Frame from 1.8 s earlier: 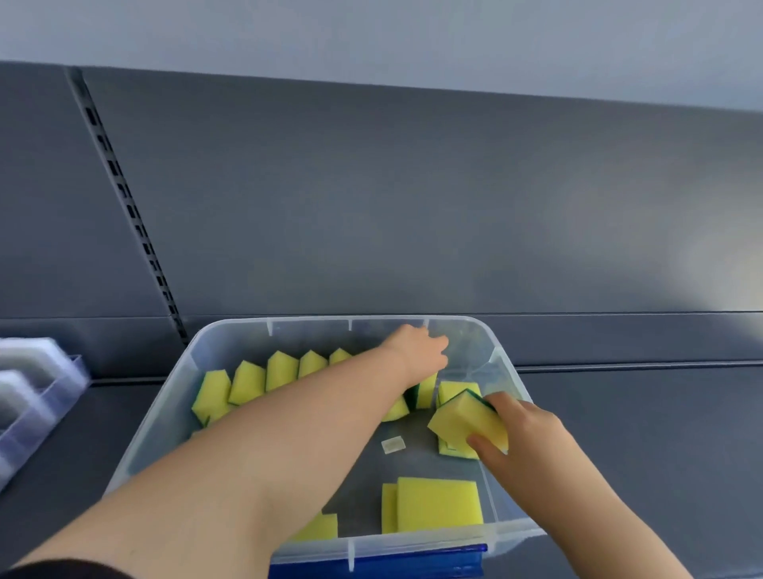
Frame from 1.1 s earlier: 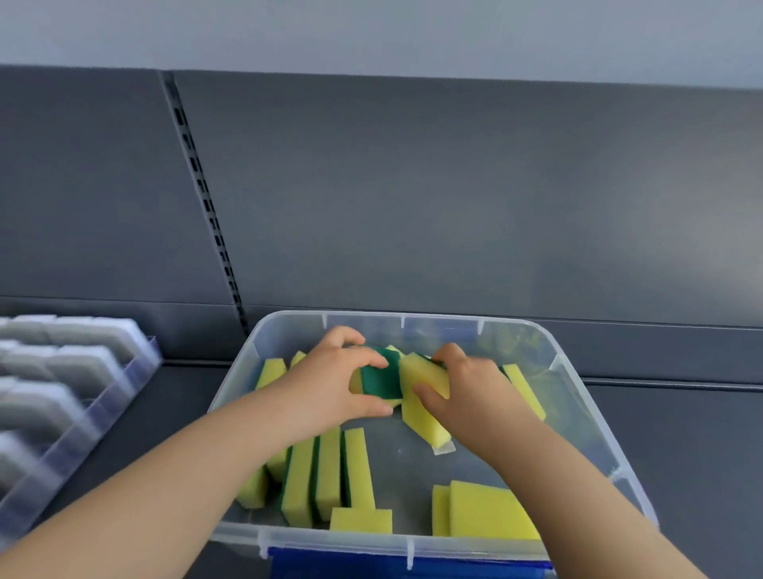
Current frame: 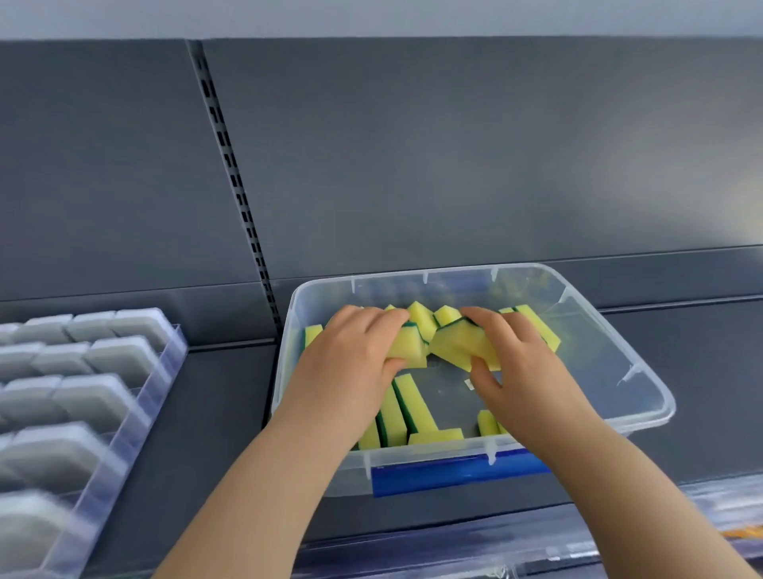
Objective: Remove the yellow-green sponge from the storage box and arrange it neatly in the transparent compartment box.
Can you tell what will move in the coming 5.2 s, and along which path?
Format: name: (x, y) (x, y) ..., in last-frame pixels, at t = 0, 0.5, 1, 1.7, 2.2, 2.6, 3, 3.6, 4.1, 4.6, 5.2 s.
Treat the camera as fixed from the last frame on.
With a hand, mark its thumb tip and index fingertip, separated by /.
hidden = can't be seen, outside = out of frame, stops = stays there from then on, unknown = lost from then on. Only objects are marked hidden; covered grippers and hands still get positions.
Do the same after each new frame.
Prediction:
yellow-green sponge: (465, 344) (422, 393) outside outside outside outside outside outside stops
yellow-green sponge: (404, 346) (346, 429) outside outside outside outside outside outside outside outside outside
left hand: (406, 357)/(407, 306) (336, 460)/(325, 395) outside outside outside outside outside outside outside outside outside
right hand: (472, 356)/(460, 306) (425, 411)/(426, 365) outside outside outside outside outside outside outside outside outside

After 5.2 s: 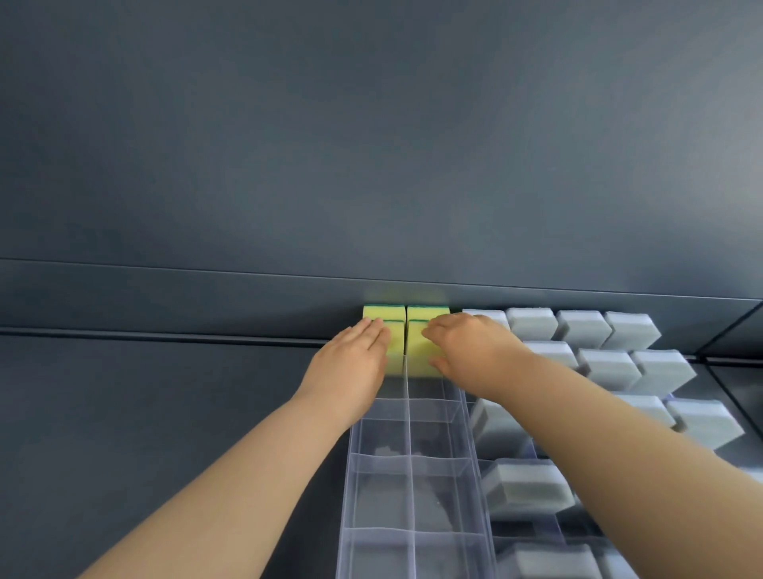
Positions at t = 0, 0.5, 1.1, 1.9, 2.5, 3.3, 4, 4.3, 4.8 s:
left hand: (387, 345)/(391, 310) (398, 357)/(403, 337) outside outside outside outside outside outside outside
right hand: (427, 351)/(426, 334) (432, 351)/(435, 327) outside outside outside outside outside outside outside

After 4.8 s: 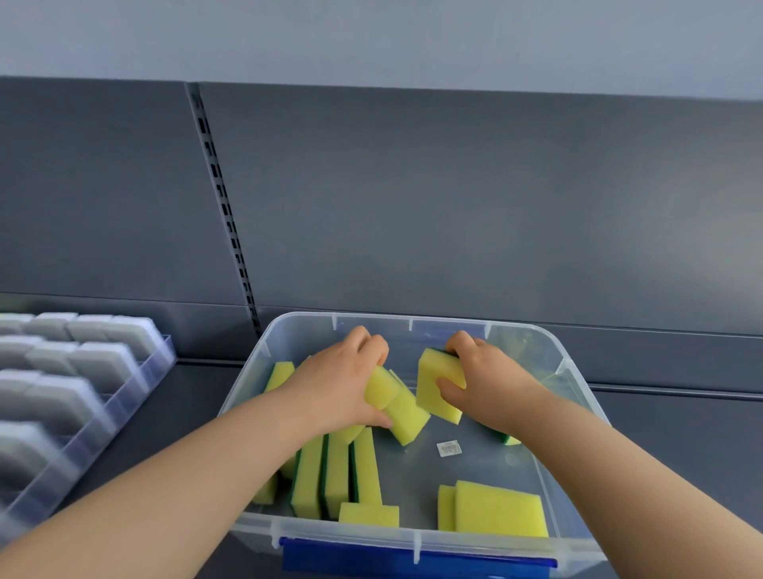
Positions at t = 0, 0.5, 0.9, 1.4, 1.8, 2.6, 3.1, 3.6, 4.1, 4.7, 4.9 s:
yellow-green sponge: (440, 384) (440, 391) (435, 407) (520, 425) (453, 507) outside outside outside outside outside outside
yellow-green sponge: (378, 389) (372, 388) (375, 390) (402, 425) (305, 548) outside outside outside outside outside outside
left hand: (393, 424)/(376, 368) (390, 394)/(380, 359) (384, 393)/(394, 352) (399, 455)/(403, 407) outside/(304, 509) outside outside outside outside outside outside
right hand: (436, 375)/(445, 351) (440, 381)/(429, 338) (438, 398)/(434, 348) (526, 436)/(530, 385) (464, 535)/(469, 469) outside outside outside outside outside outside

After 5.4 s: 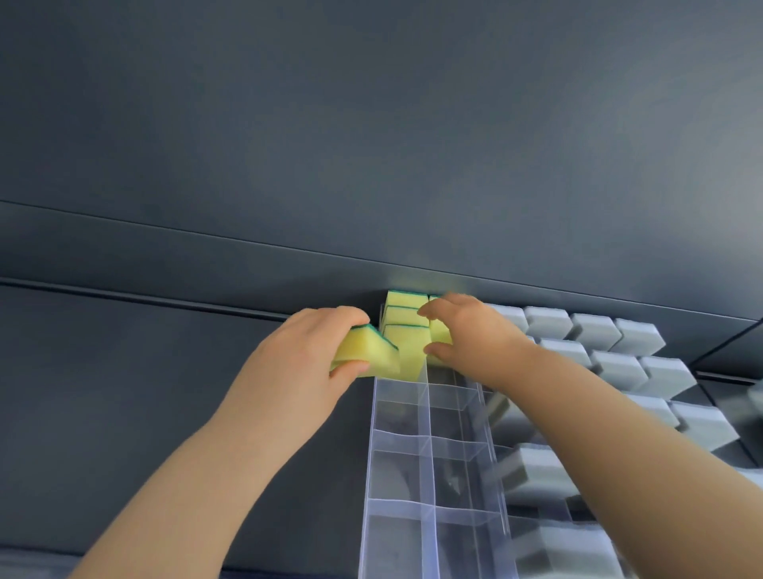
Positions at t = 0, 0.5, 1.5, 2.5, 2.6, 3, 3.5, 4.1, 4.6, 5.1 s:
yellow-green sponge: (365, 351) (412, 350) (406, 373) (400, 368) stops
left hand: (361, 365)/(364, 321) (421, 345)/(430, 308) (384, 377)/(390, 356) outside outside outside outside outside outside outside
right hand: (422, 342)/(415, 304) (438, 357)/(420, 333) (418, 384)/(409, 327) outside outside outside outside outside outside outside

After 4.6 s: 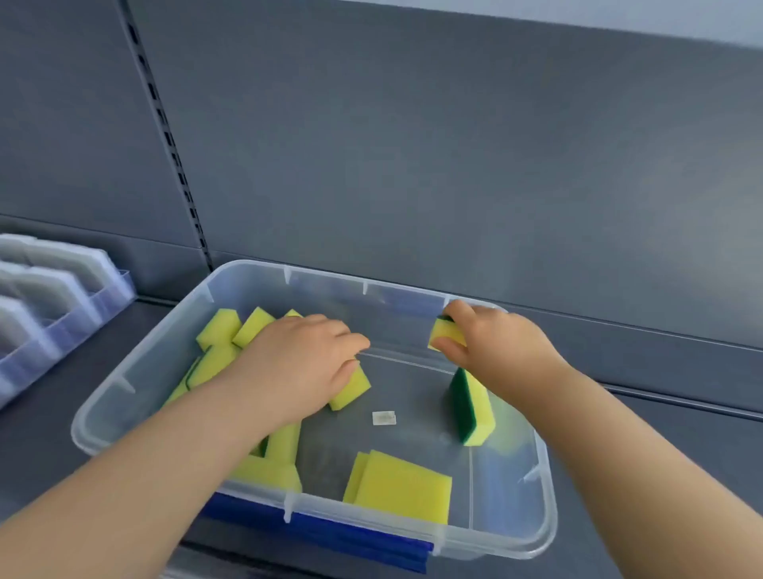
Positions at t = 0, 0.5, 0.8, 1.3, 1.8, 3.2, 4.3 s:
yellow-green sponge: (449, 334) (523, 342) (512, 340) (450, 338) (460, 368) outside outside
yellow-green sponge: (472, 407) (471, 405) (439, 393) (349, 358) (387, 359) outside outside
left hand: (358, 359)/(369, 341) (448, 417)/(456, 429) (415, 388)/(460, 403) (344, 358)/(382, 337) (353, 348)/(376, 333) outside outside
right hand: (433, 327)/(446, 308) (525, 341)/(545, 321) (513, 335)/(532, 316) (452, 339)/(465, 308) (459, 367)/(477, 331) outside outside

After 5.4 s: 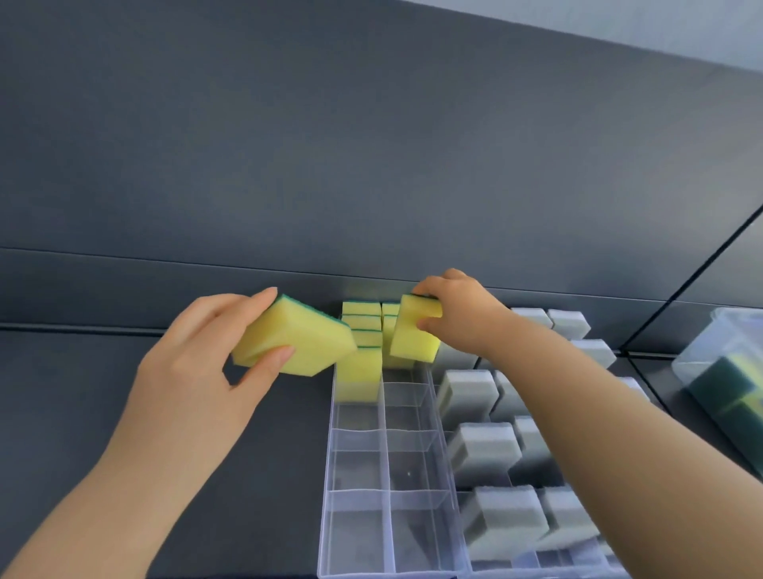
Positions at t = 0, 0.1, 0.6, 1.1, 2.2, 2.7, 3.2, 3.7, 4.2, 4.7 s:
yellow-green sponge: (416, 328) (415, 330) (409, 341) (404, 355) (413, 340) (413, 340) (413, 340) (413, 340) hidden hidden
yellow-green sponge: (294, 337) (297, 336) (310, 333) (339, 338) (412, 363) (410, 375) (403, 376) (403, 376) hidden hidden
left hand: (286, 351)/(277, 294) (289, 350)/(279, 294) (306, 347)/(296, 296) (332, 349)/(326, 297) (418, 359)/(418, 333) (398, 390)/(405, 360) (389, 360)/(392, 325) outside/(745, 578) outside outside
right hand: (414, 318)/(409, 283) (412, 319)/(404, 285) (414, 336)/(400, 306) (404, 347)/(399, 312) (434, 342)/(420, 310) (428, 350)/(416, 320) (476, 358)/(475, 320) outside outside outside

